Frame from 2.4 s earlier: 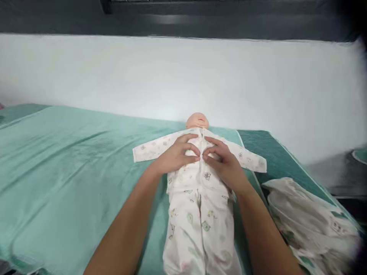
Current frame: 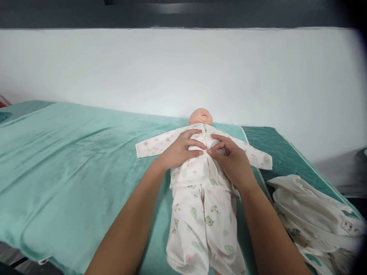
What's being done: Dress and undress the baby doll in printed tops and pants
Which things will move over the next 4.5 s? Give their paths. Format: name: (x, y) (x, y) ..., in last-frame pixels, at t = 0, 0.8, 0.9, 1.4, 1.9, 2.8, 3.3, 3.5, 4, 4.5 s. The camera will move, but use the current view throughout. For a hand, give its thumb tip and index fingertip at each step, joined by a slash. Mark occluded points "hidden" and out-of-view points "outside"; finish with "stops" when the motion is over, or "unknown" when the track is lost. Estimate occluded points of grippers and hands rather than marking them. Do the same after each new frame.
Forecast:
left hand: (204, 153)/(210, 150) (205, 153)/(210, 150) (205, 153)/(209, 150) (207, 150)/(208, 151) (206, 148)/(207, 151) (203, 146)/(207, 148) (205, 146)/(207, 149) stops

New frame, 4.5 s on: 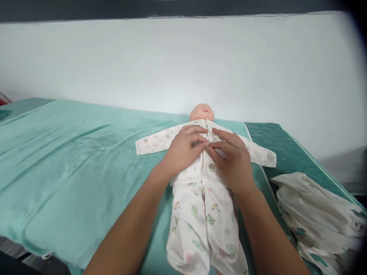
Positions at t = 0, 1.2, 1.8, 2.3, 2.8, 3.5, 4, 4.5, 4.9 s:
white printed baby top: (204, 154) (217, 142) (167, 148) (170, 158) (170, 160) (171, 157) (171, 158) (233, 160) (244, 160)
left hand: (207, 142)/(213, 147) (178, 134)/(183, 131) (159, 137)/(166, 128) (169, 136)/(177, 128) (165, 136)/(172, 129) (159, 137)/(166, 128) (163, 136)/(165, 121) (164, 136)/(167, 126) (183, 132)/(193, 121)
right hand: (209, 148)/(208, 149) (212, 144)/(208, 142) (233, 140)/(231, 129) (239, 133)/(234, 132) (189, 123)/(186, 117) (180, 128)/(177, 126) (177, 130)/(175, 125) (222, 127)/(223, 121) (244, 139)/(238, 132)

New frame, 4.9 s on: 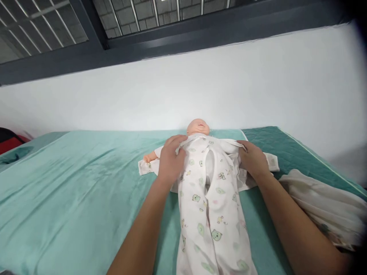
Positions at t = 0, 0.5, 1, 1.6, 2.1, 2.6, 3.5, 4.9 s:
baby doll with white cloth body: (205, 155) (202, 153) (200, 152) (196, 152) (191, 149) (195, 155) (198, 158) (198, 158)
white printed baby top: (243, 171) (242, 168) (242, 162) (241, 164) (239, 166) (251, 172) stops
white printed baby pants: (209, 201) (209, 201) (209, 201) (209, 201) (209, 201) (209, 201) (202, 211) (201, 213)
left hand: (180, 150)/(189, 139) (227, 151)/(230, 150) (222, 146)/(224, 144) (227, 142)/(230, 138) (216, 136)/(221, 132) (232, 147)/(232, 142) (180, 160)/(184, 156) (189, 157)/(191, 154)
right hand: (242, 147)/(236, 141) (241, 147)/(239, 144) (250, 147)/(246, 146) (253, 148)/(248, 146) (254, 149)/(252, 146) (256, 152)/(259, 137) (207, 164)/(208, 143) (196, 168)/(196, 144)

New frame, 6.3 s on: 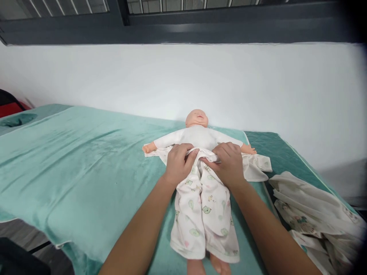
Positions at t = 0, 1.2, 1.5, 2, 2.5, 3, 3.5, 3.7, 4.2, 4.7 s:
white printed baby pants: (202, 201) (202, 197) (201, 195) (202, 194) (203, 195) (206, 187) (203, 189) (203, 188) (203, 196) (206, 199)
left hand: (196, 151)/(194, 151) (184, 144)/(189, 144) (177, 159)/(182, 144) (178, 159)/(180, 153) (192, 188)/(183, 166) (199, 182)/(188, 156) (188, 161)/(185, 147) (193, 156)/(188, 143) (184, 172)/(184, 180) (186, 190)/(187, 192)
right hand: (202, 157)/(212, 158) (217, 160)/(220, 148) (219, 161)/(221, 148) (221, 163)/(226, 172) (222, 162)/(231, 174) (224, 172)/(238, 189) (221, 190)/(226, 191) (217, 190)/(225, 174) (220, 187)/(225, 174) (231, 186)/(226, 185)

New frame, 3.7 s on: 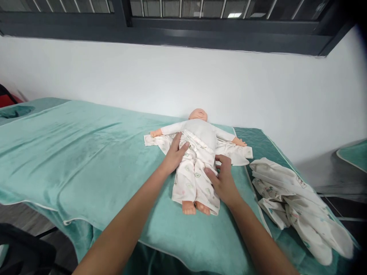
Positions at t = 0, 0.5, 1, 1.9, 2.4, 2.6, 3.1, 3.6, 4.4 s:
white printed baby pants: (195, 170) (195, 177) (198, 179) (197, 182) (194, 180) (195, 179) (191, 209) (188, 183) (184, 190)
left hand: (187, 142)/(183, 133) (179, 154)/(179, 161) (181, 167)/(182, 170) (194, 219)/(185, 196) (193, 202)/(183, 190) (192, 197)/(184, 187) (158, 222)/(153, 212) (150, 202)/(167, 197) (170, 186)/(172, 183)
right hand: (206, 168)/(213, 156) (208, 166)/(213, 157) (217, 166)/(214, 165) (210, 185)/(212, 179) (198, 220)/(203, 193) (204, 198)/(211, 194) (248, 229)/(260, 232) (232, 200)/(219, 201) (209, 184)/(213, 183)

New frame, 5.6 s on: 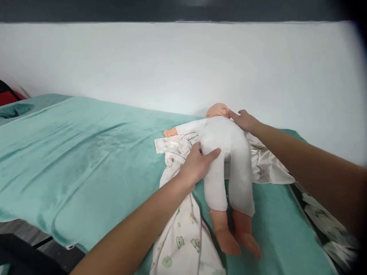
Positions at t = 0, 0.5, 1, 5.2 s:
baby doll with white cloth body: (224, 141) (183, 131) (134, 127) (129, 126)
left hand: (221, 147)/(211, 141) (171, 132)/(176, 131) (116, 127)/(126, 135) unknown

